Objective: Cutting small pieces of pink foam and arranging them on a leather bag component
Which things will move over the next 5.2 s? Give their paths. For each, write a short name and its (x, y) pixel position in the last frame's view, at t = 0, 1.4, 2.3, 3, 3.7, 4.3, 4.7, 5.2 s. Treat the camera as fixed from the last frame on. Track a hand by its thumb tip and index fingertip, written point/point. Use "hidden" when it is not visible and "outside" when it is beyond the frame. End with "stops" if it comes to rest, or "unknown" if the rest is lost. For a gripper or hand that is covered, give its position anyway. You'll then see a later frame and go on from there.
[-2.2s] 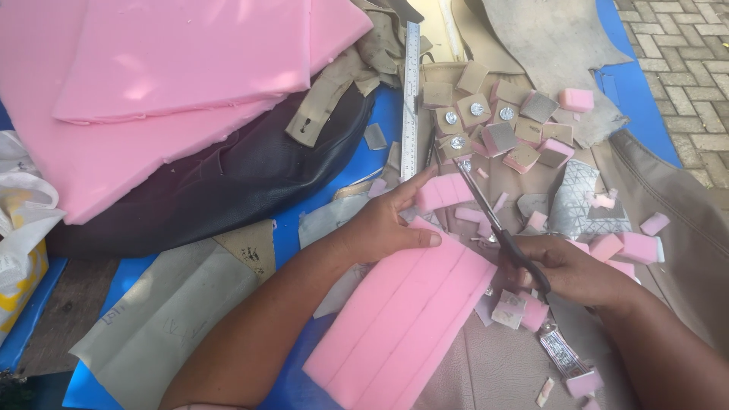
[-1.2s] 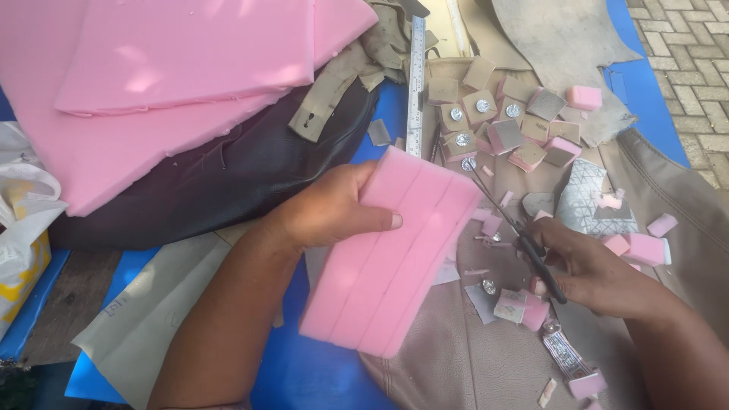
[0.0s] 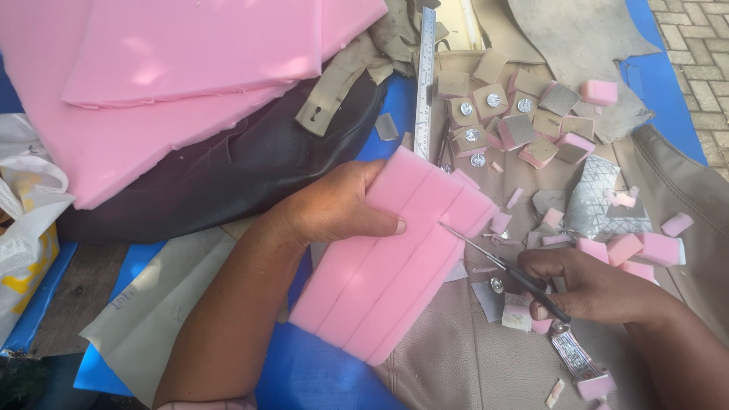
black-handled scissors: (506, 266) (500, 258) (494, 263) (504, 262) (513, 255) (509, 261) (514, 270) (522, 263)
lined pink foam slab: (393, 257) (406, 263) (406, 273) (415, 271) (423, 254) (426, 271) (428, 280) (440, 277)
left hand: (401, 225)/(416, 200) (426, 222)/(427, 209) (435, 237)/(434, 226) (428, 212)/(418, 222) (438, 215)/(442, 208) (444, 218)/(434, 230) (449, 229)/(429, 241) (458, 227)/(457, 223)
right hand: (526, 315)/(544, 303) (518, 299)/(540, 294) (512, 304)/(520, 299) (523, 304)/(540, 293) (524, 295)/(527, 291) (525, 308)/(512, 297) (523, 310)/(545, 297) (524, 296)/(543, 292)

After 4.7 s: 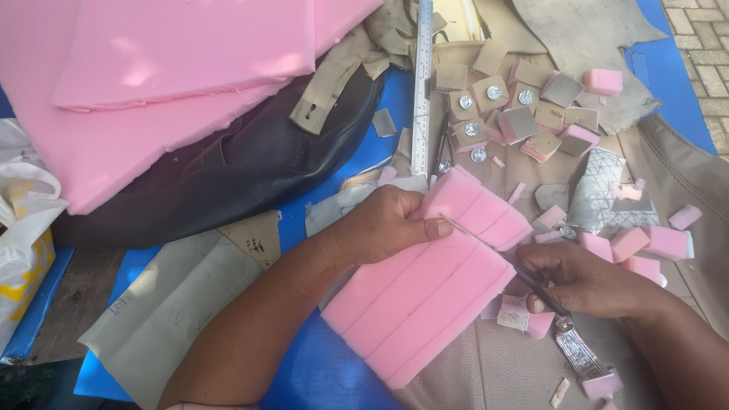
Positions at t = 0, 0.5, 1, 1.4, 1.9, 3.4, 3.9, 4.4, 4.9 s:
black-handled scissors: (515, 266) (524, 259) (527, 273) (530, 289) (522, 290) (599, 175) (603, 162) (563, 206) (526, 245)
lined pink foam slab: (427, 279) (439, 276) (445, 299) (443, 317) (449, 329) (449, 315) (469, 262) (477, 235) (399, 181)
pink foam strip: hidden hidden hidden (479, 239) (478, 244) (516, 220) (519, 183) stops
left hand: (447, 227)/(428, 239) (457, 224)/(456, 220) (451, 245)/(475, 205) (449, 266)/(473, 215) (458, 279)/(483, 230) (460, 266)/(495, 194) (442, 231)/(449, 196) (463, 242)/(461, 211) (385, 181)/(391, 150)
right hand: (525, 307)/(547, 294) (525, 293)/(546, 289) (567, 317)/(534, 316) (547, 326)/(533, 322) (535, 330)/(550, 307) (546, 228)/(560, 211) (570, 210)/(563, 206) (535, 253)/(553, 229) (535, 293)/(550, 282)

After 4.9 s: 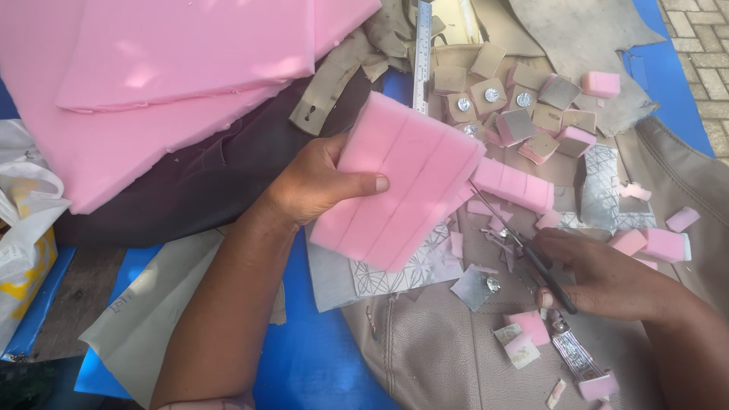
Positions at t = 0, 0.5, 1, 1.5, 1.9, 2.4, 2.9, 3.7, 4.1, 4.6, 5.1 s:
black-handled scissors: (524, 247) (511, 255) (502, 258) (501, 259) (501, 259) (497, 262) (500, 255) (503, 264) (518, 264) (519, 277) (516, 273)
lined pink foam slab: (398, 182) (413, 210) (405, 216) (410, 222) (411, 224) (414, 236) (422, 234) (425, 255) (436, 253) (437, 269) (436, 271)
left hand: (384, 183)/(390, 152) (406, 207)/(407, 184) (401, 214)/(406, 190) (406, 221)/(414, 197) (417, 220)/(419, 199) (420, 227)/(420, 211) (418, 205)/(393, 206) (432, 220)/(415, 225) (427, 217)/(447, 161) (433, 242)/(455, 177) (433, 245)/(456, 180)
right hand: (533, 295)/(548, 284) (525, 306)/(503, 260) (511, 303)/(528, 296) (510, 307)/(508, 293) (508, 302)/(530, 300) (505, 297)/(532, 298) (508, 300)/(513, 305) (505, 304)/(526, 307) (530, 304)/(547, 296) (527, 319)/(514, 316) (522, 313)/(505, 311)

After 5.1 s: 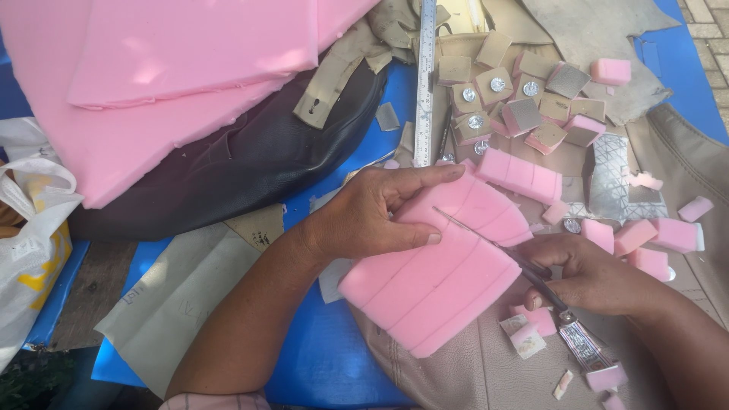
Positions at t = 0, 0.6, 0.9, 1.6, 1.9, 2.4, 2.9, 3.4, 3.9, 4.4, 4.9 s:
black-handled scissors: (518, 264) (515, 262) (517, 269) (518, 280) (518, 288) (513, 285) (633, 176) (613, 139) (561, 222) (528, 238) (536, 245)
lined pink foam slab: (436, 262) (440, 263) (435, 272) (444, 310) (444, 317) (446, 317) (425, 291) (431, 300) (478, 276) (419, 178) (423, 171)
pink foam strip: hidden hidden hidden (493, 231) (496, 236) (515, 256) (508, 191) (548, 167) (543, 180) stops
left hand: (433, 236)/(456, 171) (441, 237)/(463, 178) (442, 238)/(462, 182) (455, 264)/(481, 211) (460, 273)/(486, 222) (458, 279)/(487, 225) (441, 261)/(481, 199) (439, 275)/(474, 202) (478, 266)/(463, 190) (398, 186)/(403, 157) (395, 182)/(399, 149)
right hand: (524, 303)/(507, 302) (532, 317)/(508, 308) (516, 307)/(530, 313) (526, 325)/(539, 315) (525, 326)/(485, 324) (500, 287)/(466, 268) (581, 243)/(583, 235) (576, 176)/(603, 166) (519, 244)/(538, 233) (523, 284)/(521, 258) (537, 288)/(555, 270)

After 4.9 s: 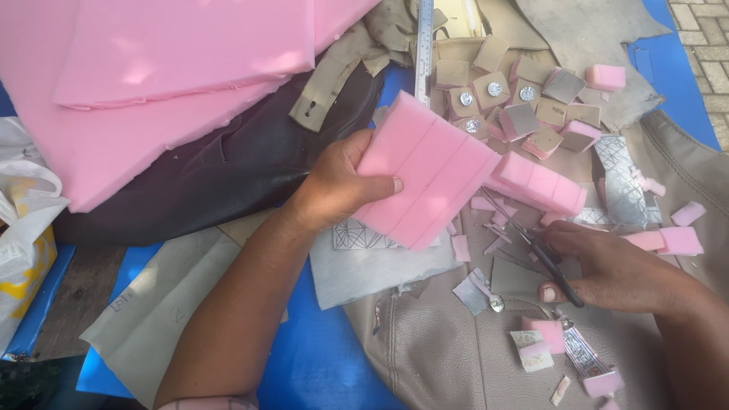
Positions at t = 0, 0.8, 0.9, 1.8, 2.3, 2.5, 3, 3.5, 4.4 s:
black-handled scissors: (535, 248) (528, 259) (532, 256) (510, 250) (505, 249) (503, 245) (503, 250) (502, 256) (506, 251)
lined pink foam slab: (425, 173) (442, 187) (440, 186) (434, 197) (433, 197) (431, 196) (429, 217) (425, 222) (434, 213)
left hand: (397, 184)/(400, 151) (406, 198)/(413, 161) (405, 197)/(411, 158) (414, 210)/(416, 167) (412, 211)/(412, 177) (411, 207)/(410, 177) (422, 219)/(422, 199) (424, 220)/(423, 203) (423, 211)/(423, 193)
right hand: (537, 292)/(554, 273) (544, 307)/(552, 279) (545, 305)/(551, 278) (517, 295)/(531, 280) (510, 295)/(531, 285) (513, 286)/(534, 281) (516, 298)/(543, 275) (508, 297)/(547, 282) (510, 292)/(533, 275)

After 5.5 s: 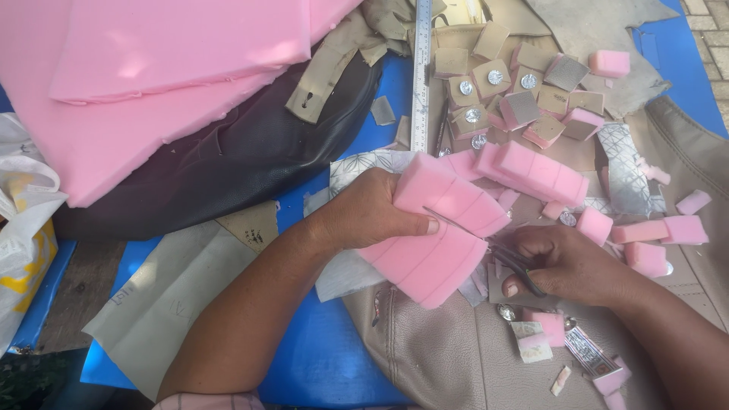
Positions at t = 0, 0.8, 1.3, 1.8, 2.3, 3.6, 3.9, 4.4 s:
black-handled scissors: (499, 252) (518, 259) (522, 267) (525, 276) (529, 289) (538, 291) (544, 301) (560, 316)
lined pink foam slab: (433, 231) (452, 227) (460, 234) (453, 242) (459, 248) (472, 239) (474, 250) (480, 277)
left hand: (433, 227)/(431, 219) (418, 230)/(455, 160) (423, 238)/(462, 164) (421, 241)/(464, 168) (428, 245)/(468, 172) (434, 231)/(461, 161) (439, 245)/(471, 176) (442, 270)/(484, 197)
right hand: (503, 289)/(532, 279) (531, 303)/(502, 276) (517, 316)/(528, 307) (511, 304)/(543, 303) (508, 308)/(512, 308) (682, 322)/(554, 232) (710, 243)/(583, 196) (573, 215)/(534, 201)

